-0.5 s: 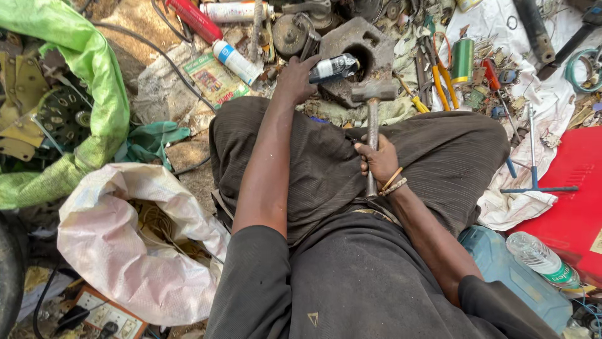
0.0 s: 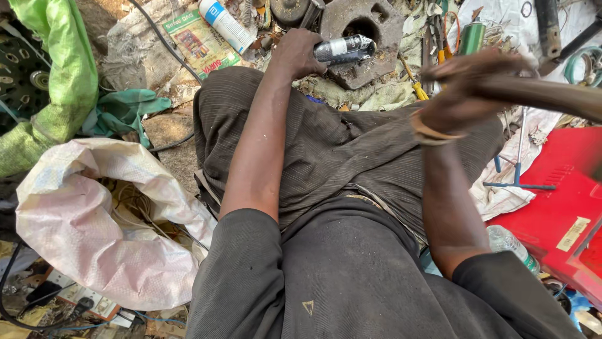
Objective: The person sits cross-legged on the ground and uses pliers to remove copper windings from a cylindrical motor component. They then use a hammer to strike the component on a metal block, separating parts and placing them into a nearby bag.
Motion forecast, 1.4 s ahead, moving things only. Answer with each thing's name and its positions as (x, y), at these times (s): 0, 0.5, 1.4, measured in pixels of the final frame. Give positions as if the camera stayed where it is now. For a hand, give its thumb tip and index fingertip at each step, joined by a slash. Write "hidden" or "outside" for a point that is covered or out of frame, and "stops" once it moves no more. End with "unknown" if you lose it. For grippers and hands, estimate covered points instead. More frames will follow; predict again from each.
metal hammer: (550, 96) (368, 104) (362, 113)
crushed silver and black can: (343, 49) (348, 16) hidden
left hand: (323, 69)/(319, 47) (331, 55)/(320, 22) outside
right hand: (496, 66)/(495, 57) (361, 118)/(379, 105) unknown

